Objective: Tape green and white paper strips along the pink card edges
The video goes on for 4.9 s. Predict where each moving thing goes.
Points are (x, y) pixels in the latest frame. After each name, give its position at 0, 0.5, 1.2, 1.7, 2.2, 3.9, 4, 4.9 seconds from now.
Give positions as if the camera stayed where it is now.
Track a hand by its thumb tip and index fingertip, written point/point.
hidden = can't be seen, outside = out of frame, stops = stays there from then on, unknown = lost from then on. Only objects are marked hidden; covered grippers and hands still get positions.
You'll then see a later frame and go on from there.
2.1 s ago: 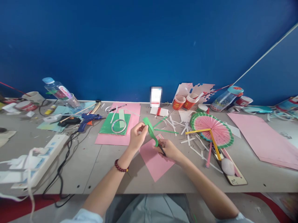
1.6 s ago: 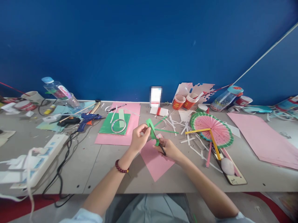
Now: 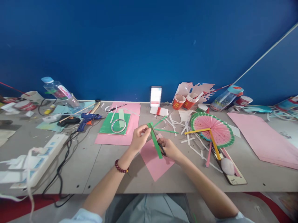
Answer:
black-handled scissors: (160, 144) (161, 145) (159, 143) (166, 135) (174, 128) (171, 129) stops
green paper strip: (156, 142) (158, 143) (157, 144) (148, 136) (138, 131) (168, 138) (168, 139) (160, 149)
green paper strip: hidden hidden hidden (157, 130) (141, 118) (146, 122) (147, 126) (147, 126)
small pink card: (157, 160) (157, 160) (157, 160) (157, 160) (157, 160) (157, 160) (157, 160) (164, 169)
left hand: (151, 129)/(147, 135) (152, 130)/(151, 136) (152, 130)/(153, 134) (145, 126)/(149, 126) (136, 122)/(135, 124) (149, 129)/(148, 125) (155, 138)/(156, 138) (148, 154)/(149, 153)
right hand: (152, 148)/(160, 148) (152, 147)/(160, 147) (153, 148)/(161, 148) (158, 138)/(163, 141) (171, 131)/(178, 136) (168, 138)/(167, 137) unknown

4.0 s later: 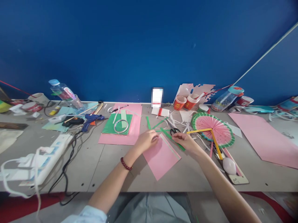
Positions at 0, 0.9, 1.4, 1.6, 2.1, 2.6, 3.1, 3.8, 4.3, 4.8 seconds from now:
green paper strip: (170, 139) (162, 149) (162, 147) (161, 148) (159, 149) stops
small pink card: (161, 155) (167, 167) stops
left hand: (157, 138)/(158, 138) (150, 153)/(151, 152) (159, 166)/(161, 157) (159, 168)/(161, 158) stops

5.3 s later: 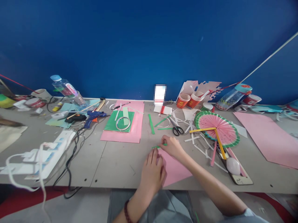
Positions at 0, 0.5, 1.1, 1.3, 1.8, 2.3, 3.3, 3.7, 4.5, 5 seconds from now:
green paper strip: (161, 146) (160, 146) (162, 146) (162, 146) (163, 146) (163, 146) (167, 145) stops
left hand: (161, 167)/(162, 157) (161, 167)/(162, 157) (165, 166)/(163, 151) (165, 165)/(163, 151) (166, 166)/(163, 151) (169, 161)/(164, 146) stops
right hand: (160, 144)/(162, 145) (161, 145)/(165, 144) (164, 144)/(165, 145) (164, 144)/(165, 145) (165, 144)/(166, 145) (166, 144)/(167, 145) (172, 143)/(171, 143) (173, 143)/(171, 143) (176, 142)/(177, 141) (182, 140)/(179, 142)

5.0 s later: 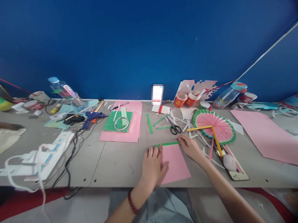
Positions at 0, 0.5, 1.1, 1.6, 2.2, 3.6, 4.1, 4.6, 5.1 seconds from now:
green paper strip: (166, 144) (165, 146) (162, 141) (158, 129) (156, 128) (148, 144) (152, 150) (154, 151) (155, 150)
small pink card: (170, 162) (174, 165) (175, 155) (169, 139) (166, 138) (163, 150) (165, 151) (167, 151) (168, 150)
left hand: (166, 160)/(162, 145) (161, 157)/(161, 152) (163, 144)/(157, 152) (156, 136)/(155, 139) (155, 134)/(153, 136) (154, 133)/(153, 131) (153, 133)/(155, 133) stops
right hand: (180, 138)/(177, 141) (175, 142)/(176, 143) (170, 131)/(169, 133) (164, 121)/(162, 123) (163, 120)/(161, 122) (157, 130)/(156, 133) (158, 132)/(157, 136) stops

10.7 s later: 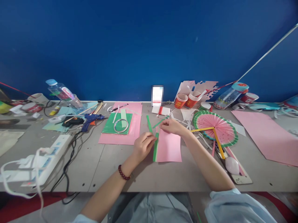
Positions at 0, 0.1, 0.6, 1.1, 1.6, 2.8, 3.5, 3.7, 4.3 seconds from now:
green paper strip: (156, 147) (156, 148) (156, 144) (154, 146) (149, 145) (147, 147) stops
small pink card: (168, 147) (168, 147) (168, 144) (167, 146) (163, 147) (159, 150) (158, 150) (158, 150) (157, 152)
right hand: (161, 127)/(163, 130) (161, 127)/(163, 130) (163, 125)/(164, 129) (161, 127)/(161, 130) (159, 126)/(159, 129) (153, 130)/(153, 130) (153, 129)/(153, 129) (153, 129)/(153, 129) (151, 131)/(152, 132)

